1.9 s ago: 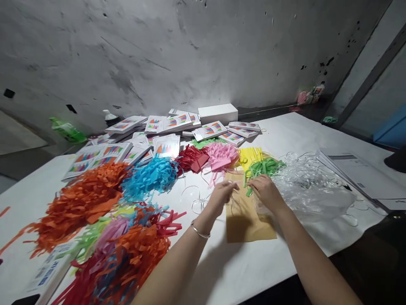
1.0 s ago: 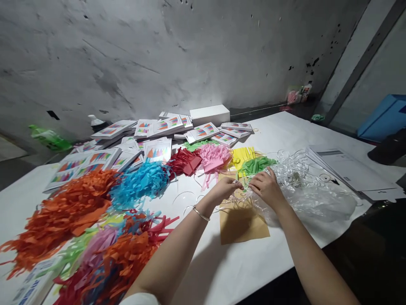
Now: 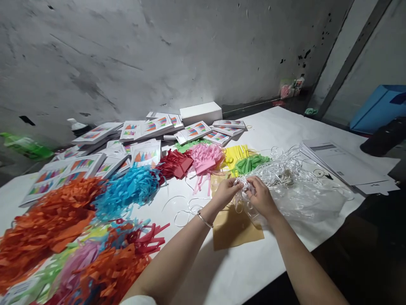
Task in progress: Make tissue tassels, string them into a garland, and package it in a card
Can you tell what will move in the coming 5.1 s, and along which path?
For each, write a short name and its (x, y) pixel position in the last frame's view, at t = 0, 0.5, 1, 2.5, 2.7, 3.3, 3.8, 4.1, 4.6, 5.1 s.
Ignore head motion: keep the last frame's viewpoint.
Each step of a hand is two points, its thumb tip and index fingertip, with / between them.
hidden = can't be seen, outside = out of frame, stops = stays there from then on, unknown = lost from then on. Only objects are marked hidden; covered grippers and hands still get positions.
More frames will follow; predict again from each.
tangled bundle of white ribbons: (271, 176) (270, 175) (269, 175) (272, 174) (272, 173) (273, 175) (273, 176) (275, 175) (282, 174) (280, 174)
clear plastic bag: (304, 200) (304, 200) (304, 200) (308, 203) (309, 204) (311, 207) (311, 207) (311, 207) (314, 208) (314, 208)
left hand: (247, 186)/(241, 188) (246, 182)/(240, 187) (251, 186)/(243, 186) (249, 186)/(241, 188) (248, 182)/(241, 178) (239, 176)/(233, 174) (230, 174)/(224, 172) (226, 173)/(220, 171) (240, 177)/(235, 175) (244, 180)/(234, 181)
right hand: (250, 188)/(245, 183) (256, 185)/(254, 183) (255, 188)/(253, 180) (273, 182)/(273, 175) (277, 181)/(277, 173) (273, 183)/(271, 175) (272, 182)/(270, 176) (281, 178)/(279, 170) (246, 187)/(239, 186) (255, 185)/(255, 178)

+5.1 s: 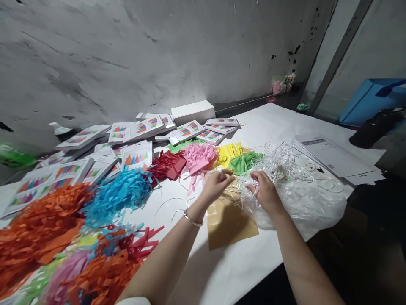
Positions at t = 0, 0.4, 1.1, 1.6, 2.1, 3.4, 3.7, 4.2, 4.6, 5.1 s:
clear plastic bag: (304, 203) (304, 203) (304, 203) (304, 203) (304, 203) (304, 203) (307, 204) (308, 208) (312, 207) (305, 210)
single white ribbon: (181, 210) (186, 209) (188, 207) (189, 206) (189, 206) (189, 206) (189, 207) (188, 206) (212, 197) (210, 200)
left hand: (236, 179)/(226, 181) (249, 185)/(244, 188) (253, 189)/(248, 187) (252, 188)/(249, 185) (252, 184)/(246, 183) (255, 183)/(248, 183) (248, 176)/(243, 181) (241, 168)/(236, 176) (235, 174)/(234, 167) (228, 177)/(228, 176)
right hand: (248, 183)/(248, 175) (252, 187)/(250, 182) (254, 184)/(254, 176) (254, 187)/(252, 176) (256, 183)/(256, 182) (254, 184)/(255, 181) (261, 182)/(261, 179) (275, 180)/(275, 174) (277, 199)/(274, 182) (251, 178)/(247, 180)

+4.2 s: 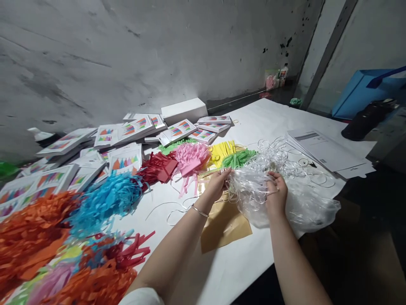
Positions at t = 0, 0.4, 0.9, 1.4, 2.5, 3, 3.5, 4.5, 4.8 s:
tangled bundle of white ribbons: (260, 173) (261, 173) (267, 166) (266, 169) (276, 161) (270, 161) stops
clear plastic bag: (299, 205) (302, 206) (296, 209) (299, 210) (299, 206) outside stops
single white ribbon: (178, 210) (202, 199) (201, 201) (183, 196) (175, 204) (182, 204) (180, 214) (187, 221) (187, 221)
red tissue tassel: hidden hidden hidden hidden outside outside outside outside (118, 295)
left hand: (232, 168)/(227, 176) (225, 175)/(224, 167) (217, 178)/(217, 177) (153, 155)/(150, 158) (151, 187)/(156, 186) (143, 196)/(156, 195) (176, 262)/(181, 234) outside/(130, 273) outside
right hand: (267, 178)/(267, 171) (269, 198)/(265, 181) (243, 177)/(239, 179) (251, 182)/(247, 172) (262, 162)/(262, 162) (173, 233)/(178, 232) (181, 242)/(185, 230) outside (114, 259)/(130, 250)

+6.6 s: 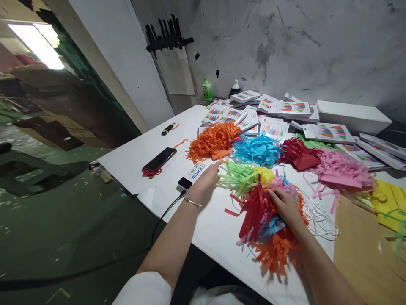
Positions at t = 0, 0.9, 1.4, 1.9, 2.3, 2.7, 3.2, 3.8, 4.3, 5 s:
single white ribbon: (322, 219) (325, 217) (326, 219) (331, 222) (331, 224) (328, 223) (328, 224) (328, 223) (326, 222) (329, 225)
thin threading needle: hidden (287, 210) (309, 243) (333, 252) (332, 256) (328, 258) (329, 265) (323, 266) (322, 260) (333, 294)
right hand: (269, 191)/(265, 194) (290, 217)/(283, 219) (320, 253)/(309, 254) (353, 261)/(340, 253) (356, 267)/(344, 263) (344, 267)/(338, 257) (349, 277)/(343, 273) (341, 280)/(333, 264) (342, 267)/(336, 266) (363, 297)/outside

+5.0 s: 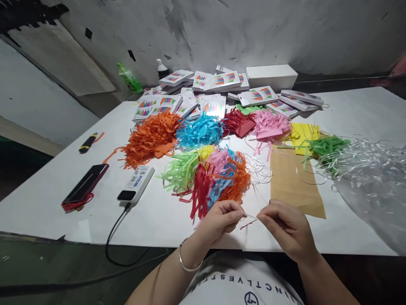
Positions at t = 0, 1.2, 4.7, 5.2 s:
single white ribbon: (258, 174) (262, 176) (286, 184) (291, 183)
thin threading needle: (247, 225) (271, 199) hidden hidden
light green tissue tassel: (182, 167) (182, 167) (186, 170) (165, 152)
left hand: (244, 212)/(242, 218) (235, 212)/(236, 221) (195, 153)/(194, 153) (166, 133)/(175, 145)
right hand: (262, 216)/(261, 223) (283, 191)/(279, 195) (234, 195)/(231, 199) (245, 188)/(242, 188)

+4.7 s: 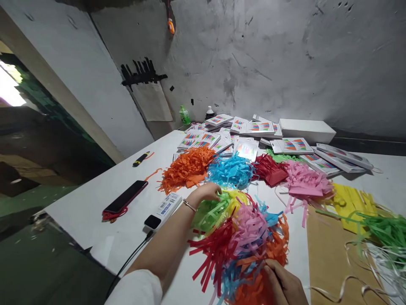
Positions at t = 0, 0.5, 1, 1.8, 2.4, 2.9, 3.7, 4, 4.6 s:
single white ribbon: (346, 284) (356, 288) outside outside outside outside (360, 295) (370, 298) (376, 301)
thin threading needle: hidden hidden (304, 255) (291, 288) (296, 290) (346, 264) (280, 265) (289, 266) (292, 266)
light green tissue tassel: (214, 210) (208, 195) (252, 266) outside outside (245, 300) outside stops
yellow tissue tassel: (237, 200) (237, 200) (237, 200) (237, 200) (237, 200) (237, 200) (226, 202) (228, 199) (226, 195)
left hand: (225, 193)/(223, 191) (213, 177)/(215, 187) (259, 262)/(259, 264) (287, 287)/(286, 285) (286, 302)/(290, 301) outside/(285, 301) (225, 189)/(225, 197) (226, 188)/(226, 188) (216, 178)/(219, 178)
right hand: (268, 269)/(260, 270) (284, 266)/(277, 261) (310, 266)/(296, 255) (298, 303)/(292, 304) (292, 293)/(282, 273) (344, 268)/(335, 269) (285, 278)/(275, 265) (293, 283)/(284, 272) (302, 283)/(288, 271)

